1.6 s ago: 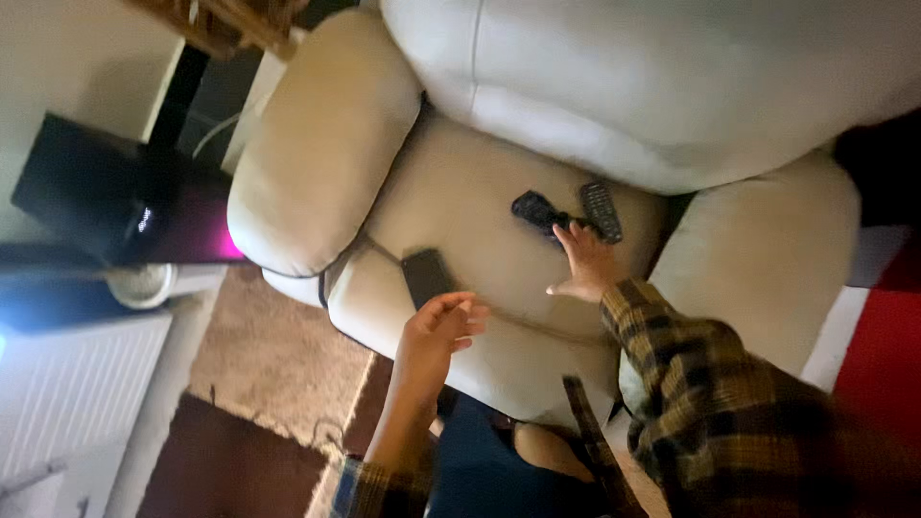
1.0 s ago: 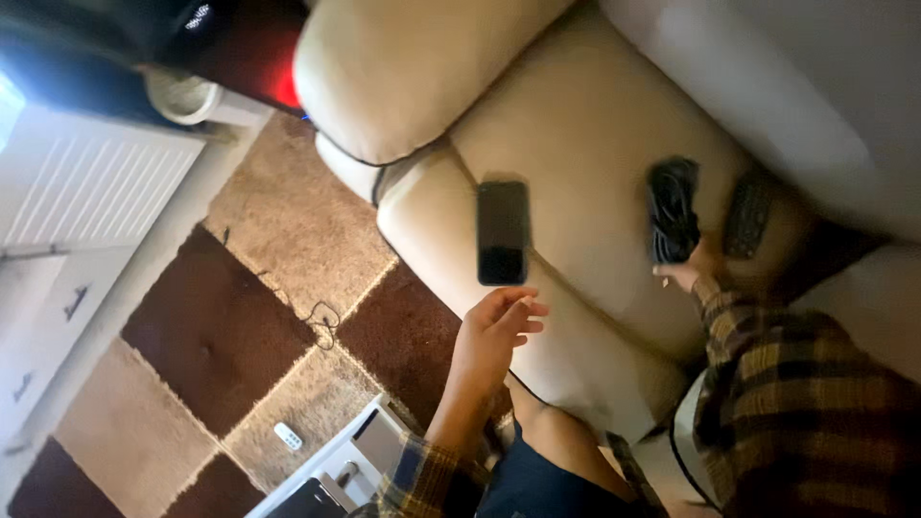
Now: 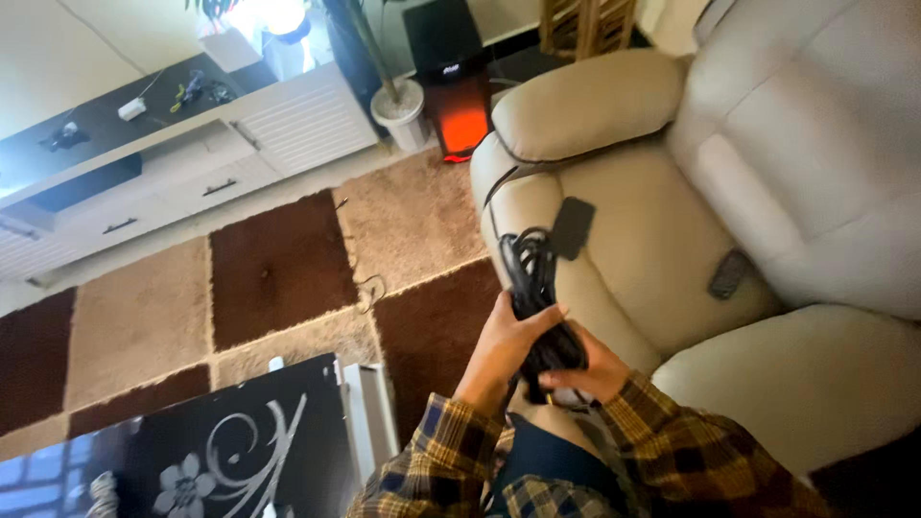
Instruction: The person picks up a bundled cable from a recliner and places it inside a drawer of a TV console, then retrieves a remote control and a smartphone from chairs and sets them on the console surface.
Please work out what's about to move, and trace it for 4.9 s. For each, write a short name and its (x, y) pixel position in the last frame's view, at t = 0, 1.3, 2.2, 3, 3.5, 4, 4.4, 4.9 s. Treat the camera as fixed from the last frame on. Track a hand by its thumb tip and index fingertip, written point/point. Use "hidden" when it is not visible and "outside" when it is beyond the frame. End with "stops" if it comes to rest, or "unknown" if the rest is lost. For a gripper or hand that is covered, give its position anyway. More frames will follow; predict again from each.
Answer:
coiled black cable with gold plug: (538, 309) (825, 331) (803, 332) (855, 324) (623, 282) (241, 383) (131, 342) (149, 202)
left hand: (556, 308)/(538, 300) (856, 360)/(813, 337) (838, 361)/(791, 341) (898, 327)/(844, 307) (649, 271)/(612, 257) (198, 405)/(215, 371) (160, 367)/(49, 384) (161, 231)/(124, 232)
right hand: (548, 377)/(547, 336) outside outside outside (644, 241)/(635, 217) (263, 393)/(256, 368) (224, 356)/(213, 315) (159, 208)/(166, 207)

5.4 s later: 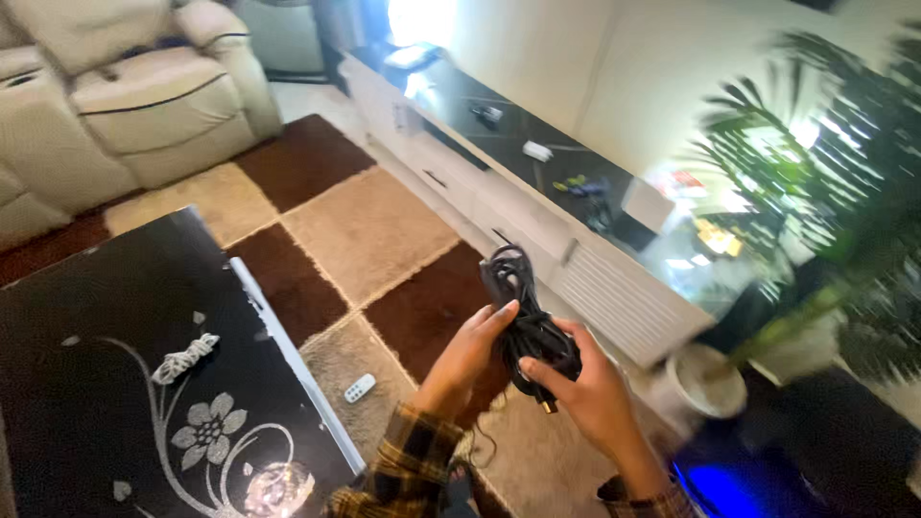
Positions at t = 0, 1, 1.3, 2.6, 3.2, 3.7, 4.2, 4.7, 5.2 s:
coiled black cable with gold plug: (525, 325) (458, 106) (414, 77) (421, 10) (431, 34) (415, 70) (410, 137) (419, 157) (418, 168)
white drawer with black handle: (436, 178) (436, 178) (436, 178) (436, 178) (436, 178) (436, 178) (436, 178) (436, 178) (474, 169)
left hand: (512, 300)/(531, 308) (412, 87)/(413, 90) (355, 73)/(360, 82) outside/(389, 5) (402, 21)/(409, 26) (408, 66)/(416, 79) (412, 135)/(405, 142) (422, 156)/(418, 162) (419, 167)/(412, 173)
right hand: (528, 354)/(551, 321) (455, 106)/(447, 123) (408, 73)/(406, 88) outside/(417, 11) (437, 21)/(434, 34) (425, 81)/(430, 91) (414, 188)/(422, 194) (452, 196)/(470, 190) (483, 215)/(494, 207)

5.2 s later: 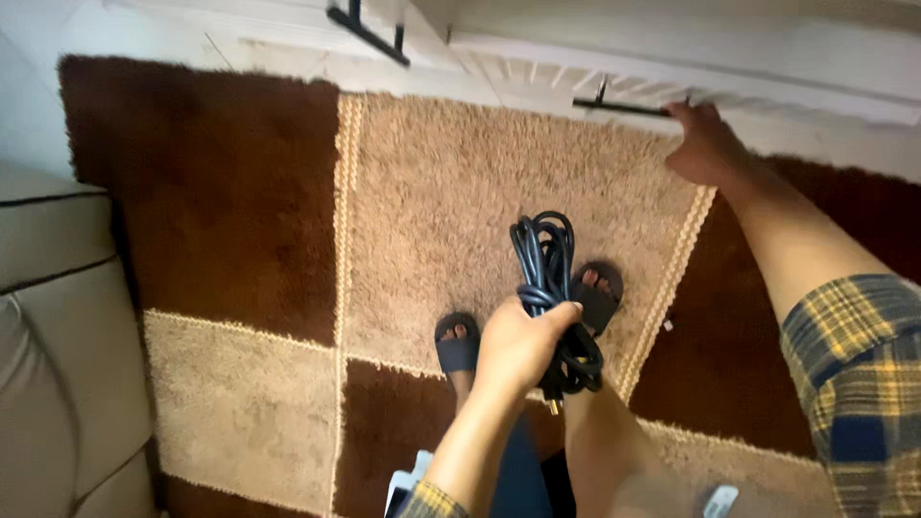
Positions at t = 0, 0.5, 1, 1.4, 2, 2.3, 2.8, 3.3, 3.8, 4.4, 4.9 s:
coiled black cable with gold plug: (554, 302) (506, 308) (545, 311) (619, 299) (647, 196) (623, 254) (581, 340) (586, 327) (572, 275) (565, 315) (639, 366)
white drawer with black handle: (636, 92) (661, 150) (632, 219) (632, 219) (632, 219) (632, 219) (645, 200) (657, 97) (647, 142) stops
left hand: (571, 312)/(558, 333) (521, 310)/(522, 324) (562, 315)/(560, 329) (599, 318)/(595, 320) (622, 326)/(622, 322) (606, 280)/(563, 280) (586, 327)/(568, 324) (591, 310)/(573, 307) (579, 263)/(561, 262) (568, 300)/(555, 298) (644, 363)/(622, 349)
right hand: (677, 165)/(671, 107) (656, 237)/(659, 170) (583, 294)/(563, 301) (628, 320)/(605, 317) (644, 216)/(636, 220) (638, 304)/(626, 276) (706, 248)/(666, 240) (715, 165)/(717, 136) (698, 271)/(693, 254) (688, 295)/(680, 273) (793, 302)/(782, 274)

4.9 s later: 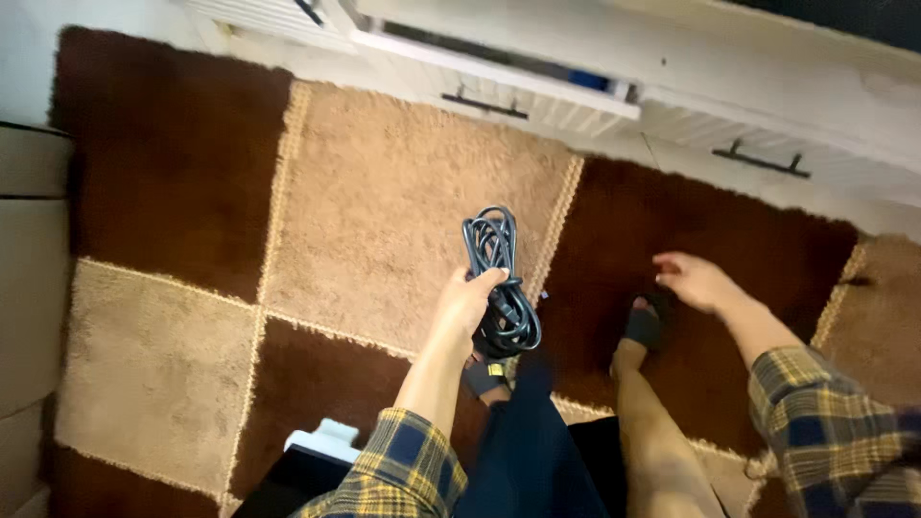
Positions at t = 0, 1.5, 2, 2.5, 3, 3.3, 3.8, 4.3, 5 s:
coiled black cable with gold plug: (499, 282) (606, 336) (614, 316) (691, 287) (717, 294) (725, 278) (750, 299) (788, 329) (723, 250)
white drawer with black handle: (763, 144) (763, 144) (763, 144) (763, 144) (738, 167) (752, 168) (712, 263) (740, 290) (740, 290)
long wrapped black power cord: hidden hidden hidden hidden hidden hidden outside outside (763, 211)
left hand: (500, 275)/(492, 271) (560, 314)/(547, 304) (565, 304)/(546, 283) (624, 295)/(591, 288) (647, 310)/(634, 310) (648, 299)/(628, 290) (659, 310)/(639, 302) (684, 333)/(670, 322) (634, 268)/(634, 270)
right hand: (659, 278)/(657, 258) (675, 302)/(681, 281) (704, 270)/(712, 243) (718, 239)/(736, 196) (726, 230)/(727, 182) (724, 253)/(717, 200) (686, 355)/(677, 307) (689, 344)/(668, 331) (709, 252)/(765, 201)

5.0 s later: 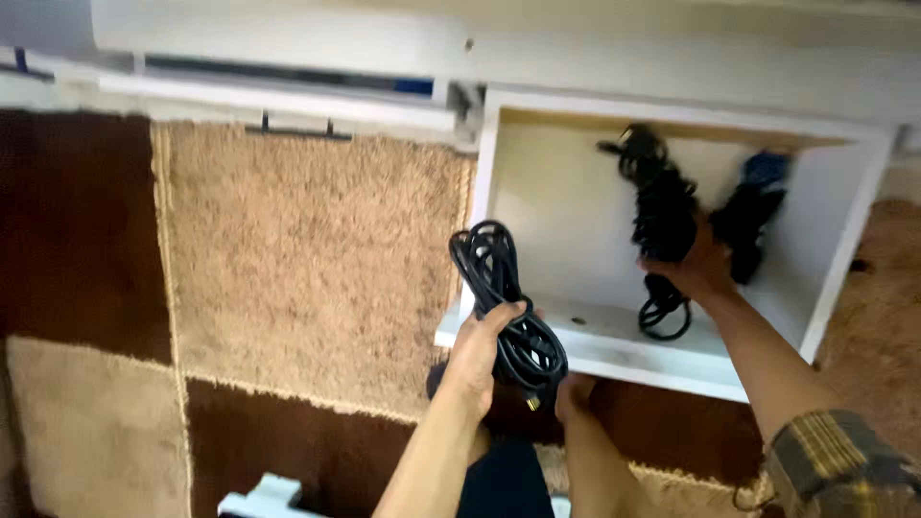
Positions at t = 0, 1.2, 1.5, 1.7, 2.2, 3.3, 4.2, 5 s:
coiled black cable with gold plug: (507, 312) (561, 288) (560, 189) (553, 208) stops
white drawer with black handle: (640, 317) (640, 317) (640, 317) (640, 317) (640, 317) (640, 317) (632, 370) (678, 281)
long wrapped black power cord: (661, 227) (506, 235) stops
small black cable bunch with blue plugs: (750, 216) (750, 216) (750, 216) (750, 216) (687, 215) (646, 207) outside outside
left hand: (516, 304)/(525, 305) (546, 333)/(549, 329) (531, 329)/(533, 325) (529, 330)/(536, 327) (536, 344)/(546, 334) (532, 329)/(541, 315) (475, 357)/(462, 360) (472, 265)/(506, 261)
right hand: (642, 266)/(696, 206) (554, 334)/(563, 284) (551, 248)/(586, 201) (574, 273)/(578, 239) (641, 254)/(697, 222) (598, 237)/(617, 230) (745, 425)/(762, 444) (817, 321)/(737, 277)

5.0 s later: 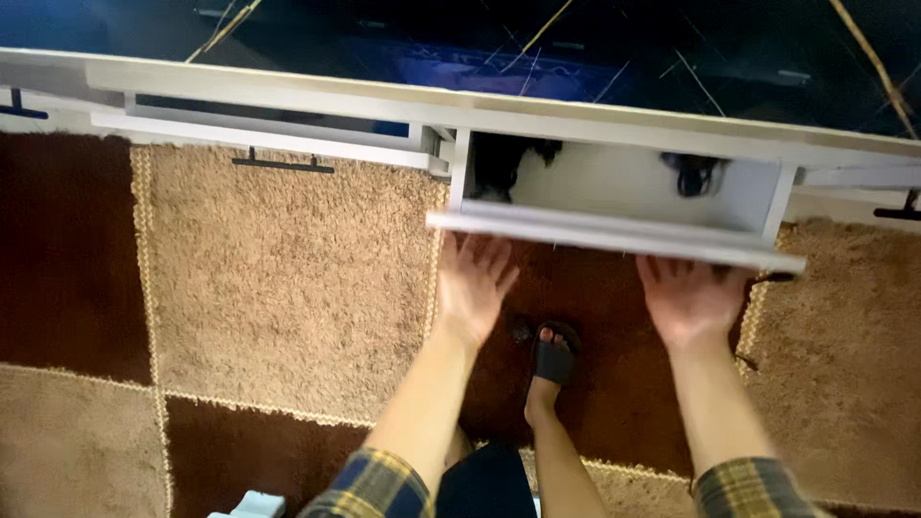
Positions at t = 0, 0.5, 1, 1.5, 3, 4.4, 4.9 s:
white drawer with black handle: (616, 227) (618, 148) (618, 148) (618, 148) hidden hidden hidden
left hand: (440, 231)/(476, 232) (415, 235)/(451, 235) (429, 234)/(465, 223) outside unknown
right hand: (756, 266)/(689, 236) (777, 178)/(711, 171) (536, 276)/(522, 263) (661, 68)/outside unknown

